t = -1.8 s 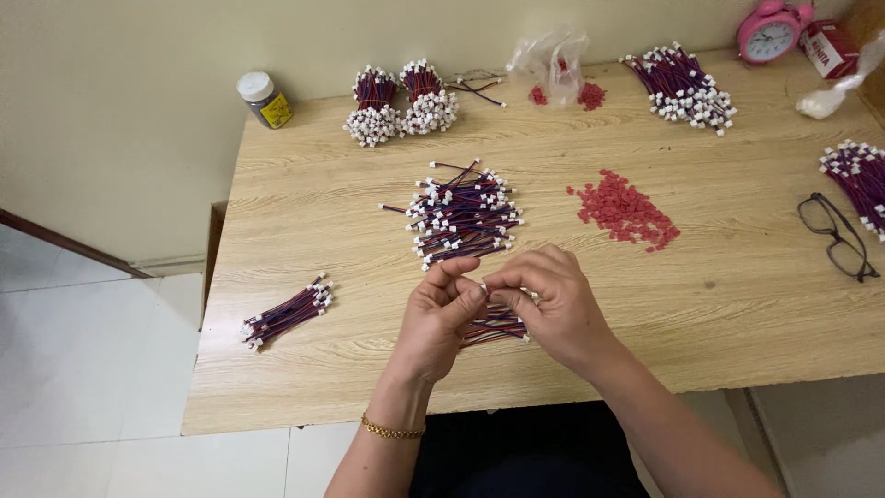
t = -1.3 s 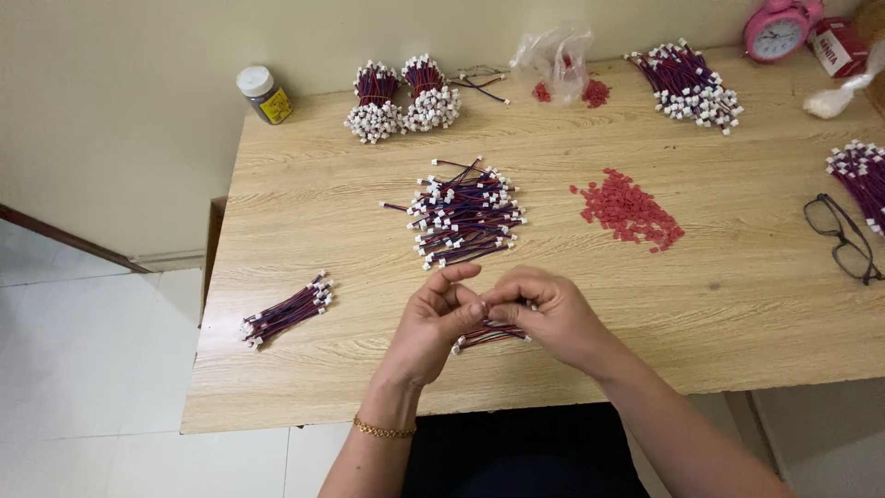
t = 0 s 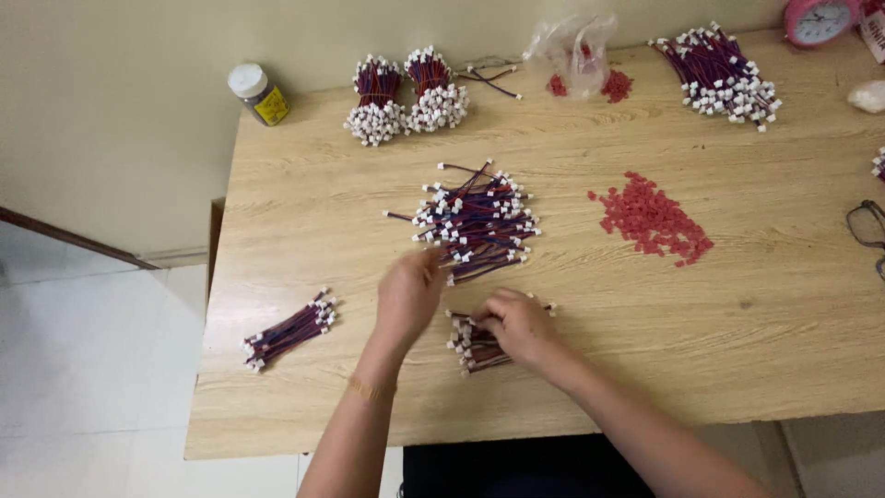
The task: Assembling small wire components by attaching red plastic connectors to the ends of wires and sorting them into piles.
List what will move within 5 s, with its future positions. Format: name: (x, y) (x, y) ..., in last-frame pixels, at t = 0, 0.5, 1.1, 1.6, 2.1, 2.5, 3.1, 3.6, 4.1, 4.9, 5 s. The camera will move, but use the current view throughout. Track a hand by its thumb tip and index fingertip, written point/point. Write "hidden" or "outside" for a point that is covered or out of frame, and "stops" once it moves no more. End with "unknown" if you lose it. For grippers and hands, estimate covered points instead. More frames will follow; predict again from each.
red and blue wire with white plugs: (519, 314) (536, 308) (542, 309) hidden hidden hidden hidden hidden hidden hidden hidden
red and blue wire with white plugs: (466, 169) (460, 179) (445, 210) (474, 260) (515, 272) (530, 284) (531, 291) (534, 293) (536, 307) (545, 330) (545, 335)
left hand: (445, 269)/(443, 254) (441, 206)/(441, 203) (414, 223)/(411, 217) (418, 274)/(421, 266) (466, 294)/(468, 284) (474, 294)/(476, 282) (473, 303)/(475, 290) (476, 305)/(478, 289) (484, 308)/(485, 294) (497, 324)/(489, 301) (497, 327)/(489, 301)
right hand: (484, 320)/(477, 319) (562, 295)/(549, 285) (562, 302)/(568, 297) (510, 313)/(515, 313) (670, 267)/(682, 262) (654, 270)/(653, 264) (512, 314)/(506, 305) (507, 326)/(506, 305) (510, 328)/(502, 317) (506, 339)/(493, 328) (506, 338)/(492, 326)

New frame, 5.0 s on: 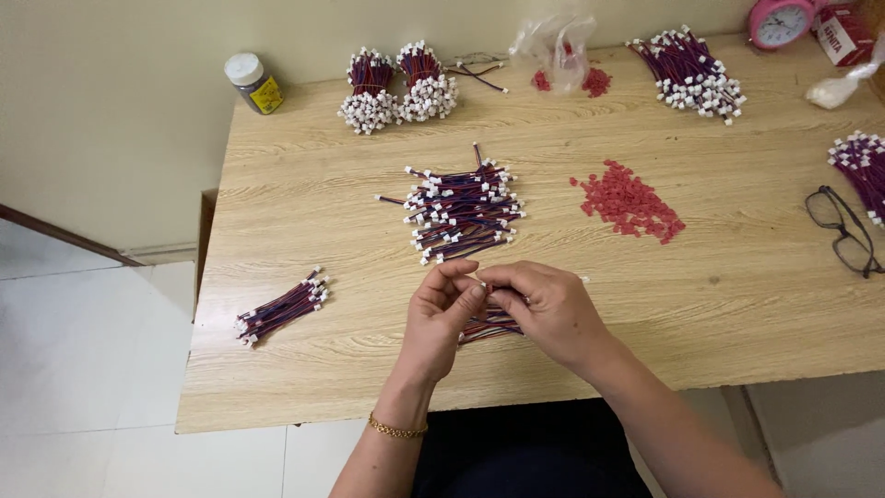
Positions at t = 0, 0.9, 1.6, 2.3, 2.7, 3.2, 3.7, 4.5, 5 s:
red and blue wire with white plugs: (527, 290) (508, 292) (492, 290) hidden hidden hidden hidden hidden hidden
red and blue wire with white plugs: (478, 163) (478, 163) (478, 163) (485, 162) (479, 149) (466, 243) (473, 245) (497, 279) (497, 284)
small red plastic connector: hidden hidden hidden hidden (614, 244) (596, 244) (590, 221) (473, 278) hidden
left hand: (483, 288)/(475, 265) (473, 292)/(463, 266) (476, 310)/(475, 275) (491, 195)/(481, 185) (471, 182)/(462, 169) (445, 249)/(441, 239) (449, 261)/(449, 251) (461, 276)/(461, 267) (470, 280)/(458, 261)
right hand: (491, 294)/(478, 281) (480, 295)/(478, 281) (471, 308)/(469, 299) (610, 248)/(612, 238) (633, 247)/(627, 241) (600, 244)/(604, 238) (595, 226)/(595, 223) (479, 280)/(475, 273) (481, 283)/(472, 270)

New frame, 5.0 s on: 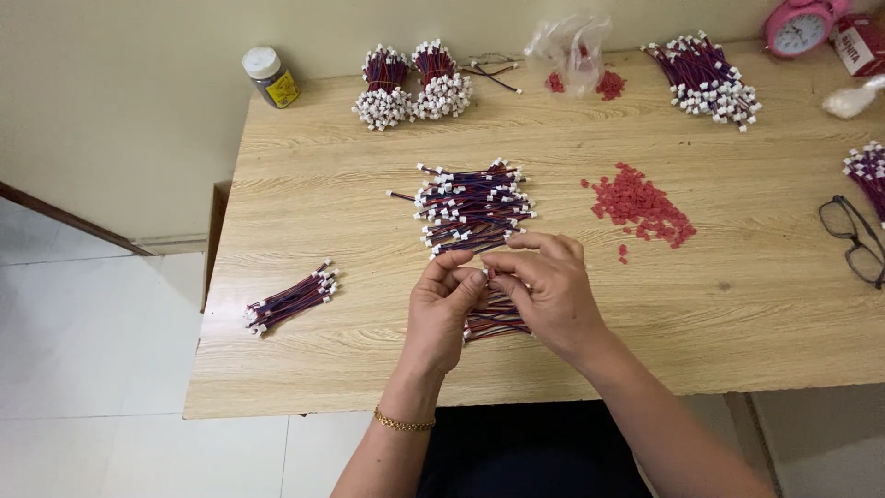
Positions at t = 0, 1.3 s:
left hand: (481, 274)/(470, 256) (485, 305)/(482, 281)
right hand: (494, 276)/(485, 264) (486, 300)/(486, 291)

